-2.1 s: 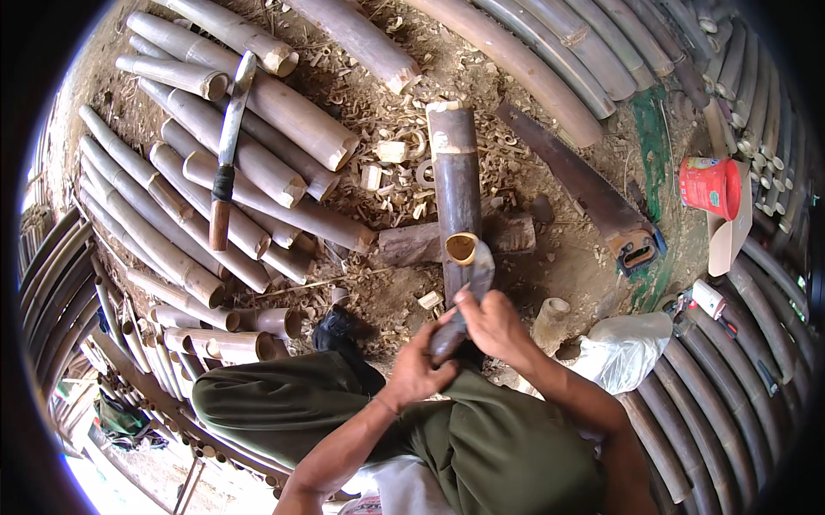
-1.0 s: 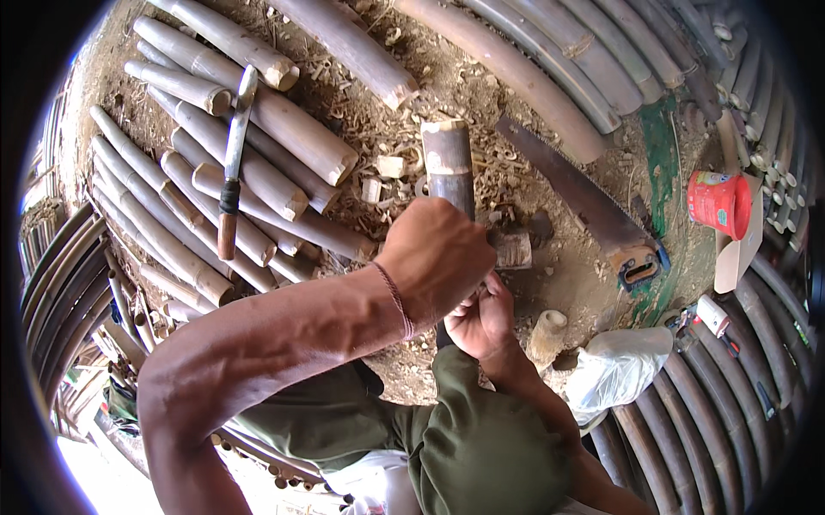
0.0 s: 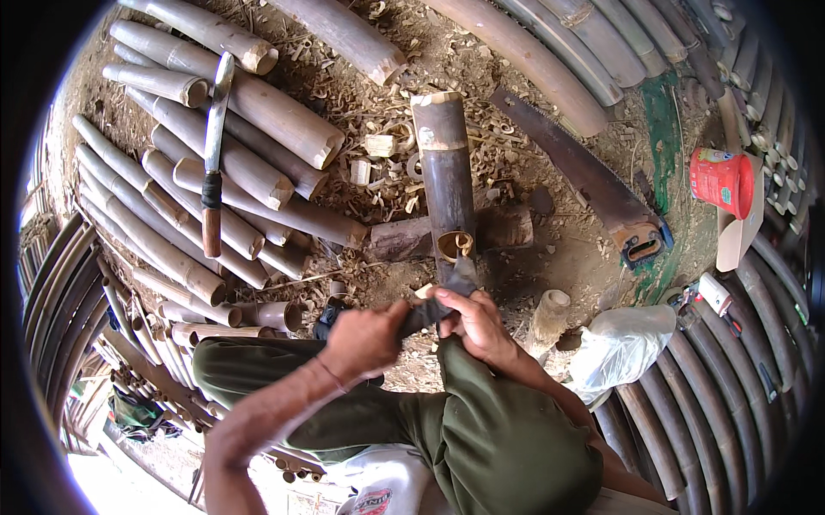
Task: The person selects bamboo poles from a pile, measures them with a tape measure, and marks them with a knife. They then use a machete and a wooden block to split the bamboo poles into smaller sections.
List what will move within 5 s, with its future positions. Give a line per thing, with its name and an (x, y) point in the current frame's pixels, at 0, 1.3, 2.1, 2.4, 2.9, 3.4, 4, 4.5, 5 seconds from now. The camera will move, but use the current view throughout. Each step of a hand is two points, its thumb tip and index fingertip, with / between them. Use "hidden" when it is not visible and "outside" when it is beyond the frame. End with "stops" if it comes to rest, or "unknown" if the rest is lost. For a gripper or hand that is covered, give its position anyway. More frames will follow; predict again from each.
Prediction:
short carving knife with dark handle: (429, 308) (407, 276) (516, 277) (503, 274) (504, 233) (522, 234) (482, 301) (493, 293) (457, 318)
left hand: (394, 332)/(397, 314) (380, 296)/(371, 285) (488, 332)/(465, 302) (499, 253)/(501, 271) (464, 239)/(482, 242) (452, 237)/(468, 238) (474, 280)/(487, 293) (486, 269)/(504, 272) (455, 289)/(469, 281)
right hand: (447, 287)/(429, 294) (422, 262)/(409, 263) (500, 304)/(493, 283) (499, 298)/(502, 270) (488, 262)/(486, 251) (480, 262)/(481, 256) (475, 312)/(485, 286) (503, 311)/(503, 280) (466, 335)/(467, 302)

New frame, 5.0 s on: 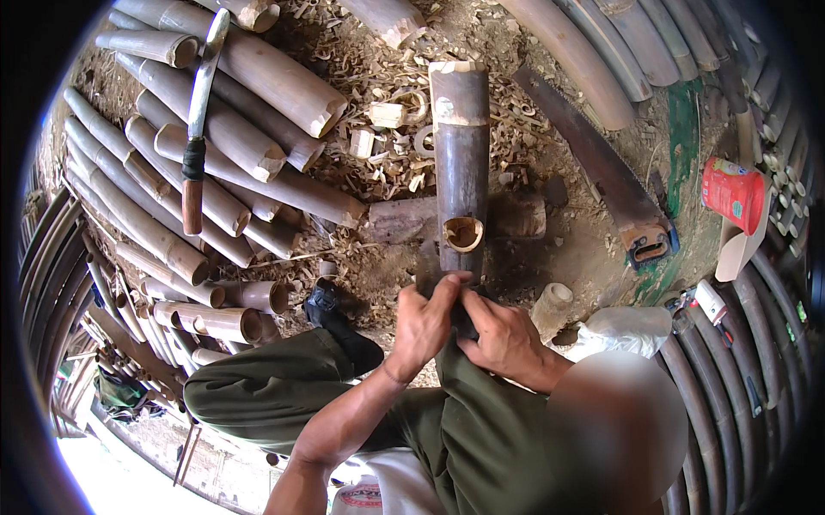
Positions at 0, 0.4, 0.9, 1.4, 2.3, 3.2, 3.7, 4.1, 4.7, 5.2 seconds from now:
short carving knife with dark handle: (459, 312) (493, 294) (500, 290) (525, 207) (413, 252) (460, 302) (408, 289) (468, 298) (405, 257) (435, 296)
left hand: (459, 280)/(473, 271) (483, 269)/(499, 264) (492, 263)/(495, 271) (459, 241)/(492, 245) (388, 263)/(378, 256) (453, 340)/(443, 311) (365, 304)/(376, 283) (457, 342)/(449, 304) (377, 258)/(369, 250) (432, 338)/(393, 328)
right hand: (468, 330)/(472, 295) (500, 312)/(500, 284) (489, 298)/(496, 269) (486, 239)/(496, 228) (465, 231)/(434, 235) (456, 273)/(452, 287) (438, 275)/(416, 274) (463, 271)/(455, 289) (444, 242)/(425, 238) (446, 299)/(431, 273)

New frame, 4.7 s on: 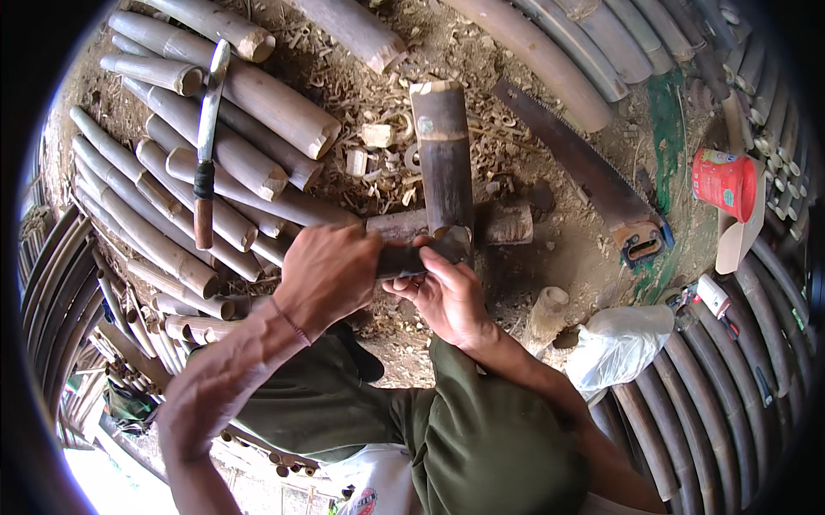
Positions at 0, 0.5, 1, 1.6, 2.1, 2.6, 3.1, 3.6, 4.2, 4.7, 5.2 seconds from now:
short carving knife with dark handle: (398, 261) (428, 297) (500, 270) (501, 187) (479, 290) (473, 296) (504, 189) (429, 296) (464, 250) (399, 289) (472, 296)
left hand: (373, 263)/(365, 257) (425, 337)/(390, 329) (500, 247)/(505, 261) (436, 230)/(460, 222) (475, 269)/(492, 279) (468, 261)/(467, 282) (454, 238)/(489, 244) (414, 342)/(407, 304) (430, 228)/(411, 238) (370, 306)/(375, 289) (478, 338)/(460, 304)
right hand: (433, 247)/(416, 244) (437, 299)/(424, 277) (499, 292)/(507, 269) (471, 241)/(480, 241) (490, 305)/(492, 280) (468, 301)/(476, 271) (479, 232)/(489, 226) (428, 279)/(422, 295) (481, 232)/(454, 233) (421, 278)/(408, 280) (467, 281)/(464, 288)

